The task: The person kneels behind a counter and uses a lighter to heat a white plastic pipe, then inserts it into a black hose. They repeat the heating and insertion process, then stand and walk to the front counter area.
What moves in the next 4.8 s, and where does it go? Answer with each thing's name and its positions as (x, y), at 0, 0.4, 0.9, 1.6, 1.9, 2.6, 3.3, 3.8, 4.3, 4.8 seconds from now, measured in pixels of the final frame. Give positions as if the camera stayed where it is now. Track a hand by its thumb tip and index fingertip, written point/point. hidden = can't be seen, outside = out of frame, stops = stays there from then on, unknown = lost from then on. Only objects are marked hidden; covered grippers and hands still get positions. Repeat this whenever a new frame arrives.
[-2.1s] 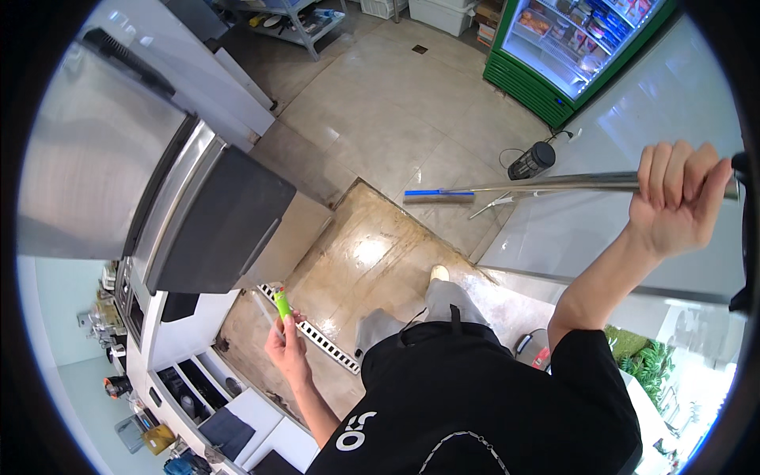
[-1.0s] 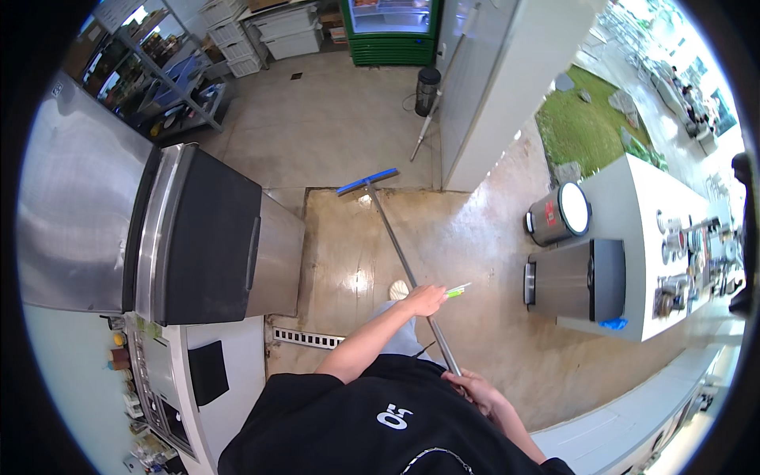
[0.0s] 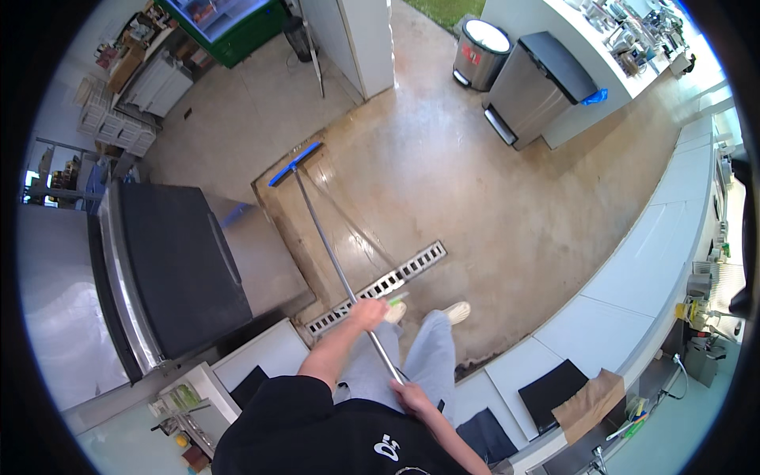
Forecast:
blue floor squeegee with metal handle: (332, 258) (371, 324) (406, 390) (384, 366) (375, 345) (381, 375) (435, 410) (512, 336) (524, 193) outside
green lighter: (394, 302) (449, 396) (479, 470) (435, 389) (421, 364) (442, 399) (507, 456) (610, 347) (605, 169) outside
thin white plastic pipe: (398, 296) hidden hidden hidden hidden hidden hidden (607, 342) (593, 164) outside
left hand: (389, 306)/(381, 306) (444, 402)/(436, 400) (472, 473)/(464, 471) (423, 398)/(419, 392) (414, 375)/(409, 370) (437, 413)/(431, 410) (501, 459)/(493, 459) (596, 362)/(587, 356) (600, 187)/(591, 175) outside
right hand: (392, 379)/(398, 395) (444, 464)/outside outside (427, 464)/(429, 468) (418, 432)/(419, 442) outside outside (646, 430)/(640, 442) (720, 247)/(711, 261) outside

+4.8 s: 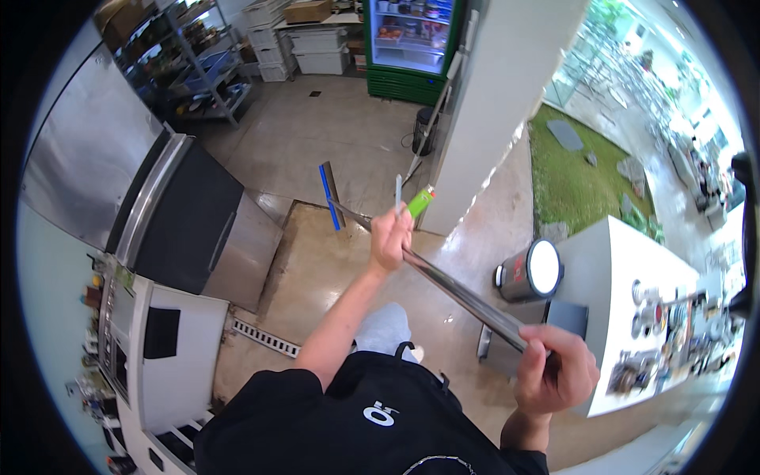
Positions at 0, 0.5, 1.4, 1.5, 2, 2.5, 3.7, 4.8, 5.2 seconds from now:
blue floor squeegee with metal handle: (410, 256) (404, 45) (418, 47) (415, 47) (440, 38) (440, 38) hidden hidden hidden
green lighter: (420, 202) (411, 56) (458, 49) (455, 50) (398, 147) (548, 382) hidden hidden (695, 405)
thin white plastic pipe: (398, 197) (399, 50) hidden hidden hidden (548, 359) (633, 438) (693, 389) (700, 372)
left hand: (406, 216)/(411, 229) (404, 57)/(405, 69) (452, 51)/(456, 63) (448, 51)/(452, 63) (397, 150)/(400, 155) (537, 376)/(535, 381) (629, 440)/(628, 441) (693, 389)/(693, 388) (699, 375)/(698, 374)
right hand: (527, 335)/(533, 336) (487, 21)/(491, 10) (498, 55)/(517, 36) (495, 56)/(513, 37) (488, 58)/(506, 36) (551, 366)/(538, 355) outside (645, 438)/(643, 437) (697, 401)/(693, 400)

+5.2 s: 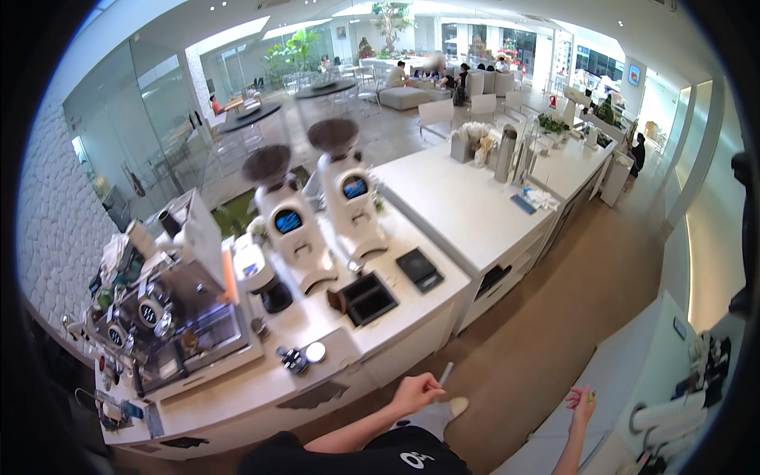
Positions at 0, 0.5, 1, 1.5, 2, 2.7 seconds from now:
green lighter: (591, 398) (621, 334) (667, 225) (668, 213) (669, 205) hidden
thin white plastic pipe: (444, 379) (614, 300) (662, 209) (663, 263) (659, 200) hidden
left hand: (444, 390)/(437, 387) (616, 295)/(616, 295) (607, 222)/(606, 232) (638, 197)/(637, 199) (622, 207)/(620, 207) (587, 206)/(583, 203)
right hand: (586, 388)/(570, 394) (607, 318)/(600, 322) (658, 221)/(656, 223) (661, 268)/(662, 271) (663, 205)/(663, 207) (645, 192)/(646, 193)

